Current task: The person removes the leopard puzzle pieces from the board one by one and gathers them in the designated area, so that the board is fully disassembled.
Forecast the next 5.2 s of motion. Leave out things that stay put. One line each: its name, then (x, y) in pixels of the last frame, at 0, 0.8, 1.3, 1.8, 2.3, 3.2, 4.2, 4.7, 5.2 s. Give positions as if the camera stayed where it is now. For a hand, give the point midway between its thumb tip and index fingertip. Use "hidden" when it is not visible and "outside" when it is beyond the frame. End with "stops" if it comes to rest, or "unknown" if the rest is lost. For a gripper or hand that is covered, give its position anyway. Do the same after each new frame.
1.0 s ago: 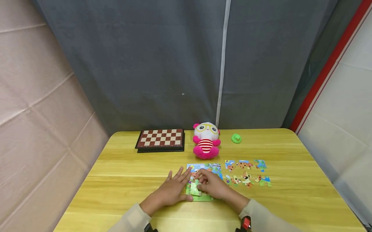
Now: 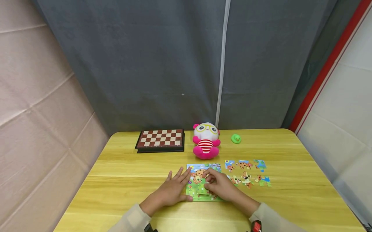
green grass corner puzzle piece: (203, 188) (221, 190) (233, 193) (234, 195) (233, 198) (234, 199) stops
right hand: (203, 184) (221, 184) (233, 188) (234, 191) (233, 194) (232, 193) (218, 188) (208, 190) (205, 192)

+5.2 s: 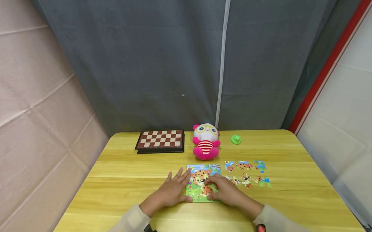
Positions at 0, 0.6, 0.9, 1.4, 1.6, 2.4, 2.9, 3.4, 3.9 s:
leopard paws puzzle piece: (205, 192) (205, 192) (205, 192) (204, 192) (204, 191) (209, 192) (217, 193) (229, 193) (239, 197)
right hand: (204, 193) (205, 196) (206, 196) (205, 194) (205, 193) (210, 191) (218, 192) (231, 192) (242, 196)

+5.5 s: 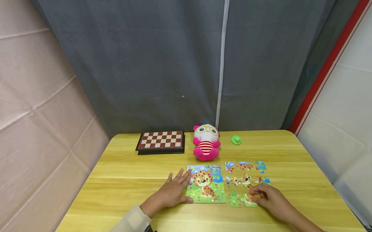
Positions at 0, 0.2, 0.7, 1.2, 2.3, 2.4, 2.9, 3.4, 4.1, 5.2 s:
right hand: (251, 199) (251, 199) (251, 199) (245, 194) (222, 188) (220, 188) (213, 192) (213, 192) (214, 193) (216, 190)

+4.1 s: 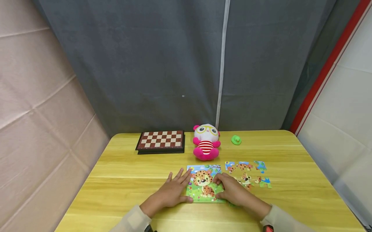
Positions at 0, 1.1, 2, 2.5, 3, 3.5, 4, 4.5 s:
leopard tail corner puzzle piece: (217, 191) (218, 190) (235, 192) (252, 195) (265, 198) (268, 201) stops
right hand: (214, 193) (216, 190) (235, 188) (251, 190) (264, 194) (267, 197) stops

